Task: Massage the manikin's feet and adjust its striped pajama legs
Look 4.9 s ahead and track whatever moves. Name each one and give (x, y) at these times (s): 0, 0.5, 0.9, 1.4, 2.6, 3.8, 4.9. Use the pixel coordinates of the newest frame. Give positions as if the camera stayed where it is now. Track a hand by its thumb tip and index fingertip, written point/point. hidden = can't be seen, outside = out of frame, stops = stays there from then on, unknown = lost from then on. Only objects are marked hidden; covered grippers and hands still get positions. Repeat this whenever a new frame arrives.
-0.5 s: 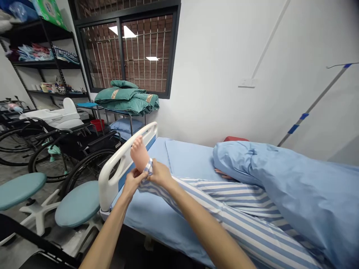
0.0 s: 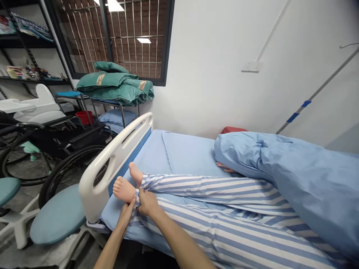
manikin's right leg in striped pajamas: (210, 187) (210, 187) (217, 186) (217, 187) (232, 159) (230, 166) (228, 171)
left hand: (137, 196)/(137, 197) (145, 198)/(142, 196) (165, 186)/(168, 174) (157, 183)/(158, 176) (190, 180)/(186, 172) (170, 169)/(169, 161) (164, 168)/(166, 161)
right hand: (140, 209)/(141, 192) (156, 200)/(156, 187) (200, 207)/(196, 202) (200, 207)/(199, 207) (225, 174)/(224, 174) (216, 181)/(209, 176) (210, 186)/(204, 182)

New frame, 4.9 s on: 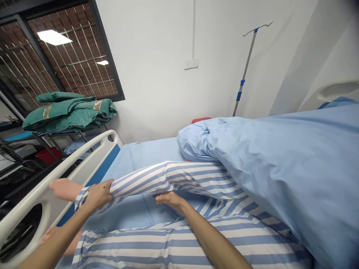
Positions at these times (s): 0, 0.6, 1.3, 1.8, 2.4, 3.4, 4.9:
manikin's left leg in striped pajamas: (168, 248) (168, 248) (168, 248) (168, 248) (168, 248) (163, 255) (183, 241)
manikin's right leg in striped pajamas: (167, 176) (170, 165) (168, 164) (165, 183) (163, 188) (155, 217) (155, 217)
left hand: (109, 196)/(114, 185) (125, 194)/(127, 184) (131, 195)/(132, 186) (110, 198)/(115, 189) (113, 199)/(118, 192) (91, 256)/(110, 228) (116, 264)/(125, 237)
right hand: (157, 199)/(155, 195) (164, 188)/(161, 178) (164, 187)/(161, 173) (155, 204)/(154, 201) (158, 215)/(156, 212) outside outside

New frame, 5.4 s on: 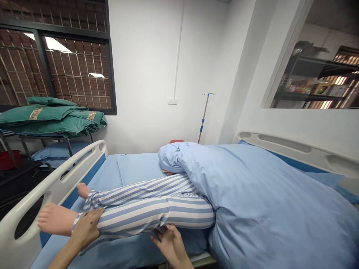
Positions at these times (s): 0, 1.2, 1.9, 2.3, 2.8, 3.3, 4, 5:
manikin's left leg in striped pajamas: (160, 211) (161, 208) (156, 214) (153, 219) (161, 202) (161, 203) (155, 216) (150, 224)
left hand: (92, 227)/(104, 210) (107, 241)/(113, 225) (86, 223)/(100, 207) (83, 225)/(98, 209) (111, 229)/(117, 214) (115, 230)/(119, 216) (83, 230)/(97, 215) (82, 237)/(96, 224)
right hand: (168, 227)/(167, 226) (172, 223)/(168, 219) (167, 226)/(164, 225) (163, 231)/(161, 232) (173, 213)/(171, 213) (172, 214)/(171, 213) (163, 223)/(161, 225) (154, 231)/(155, 233)

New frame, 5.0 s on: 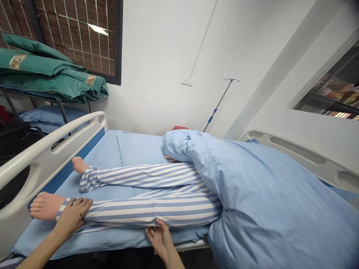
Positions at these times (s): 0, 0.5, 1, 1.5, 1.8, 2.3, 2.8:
left hand: (77, 214)/(93, 203) (79, 212)/(94, 201) (82, 210)/(93, 200) (83, 209)/(92, 201) (83, 212)/(92, 203) (90, 210)/(97, 198) (102, 197)/(102, 198)
right hand: (157, 220)/(157, 221) (152, 226)/(151, 228) (147, 209)/(144, 208) (149, 206)/(147, 203) (150, 212)/(148, 208) (150, 210)/(148, 205) (117, 195)/(117, 187)

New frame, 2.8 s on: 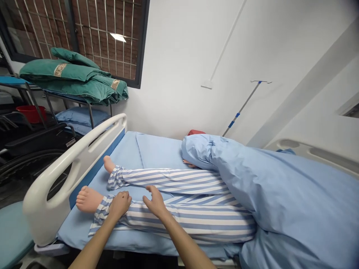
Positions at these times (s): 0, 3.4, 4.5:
left hand: (129, 197)/(128, 199) (81, 194)/(83, 188) (81, 194)/(90, 193)
right hand: (146, 198)/(144, 189) (121, 191)/(119, 187) (121, 185)/(119, 185)

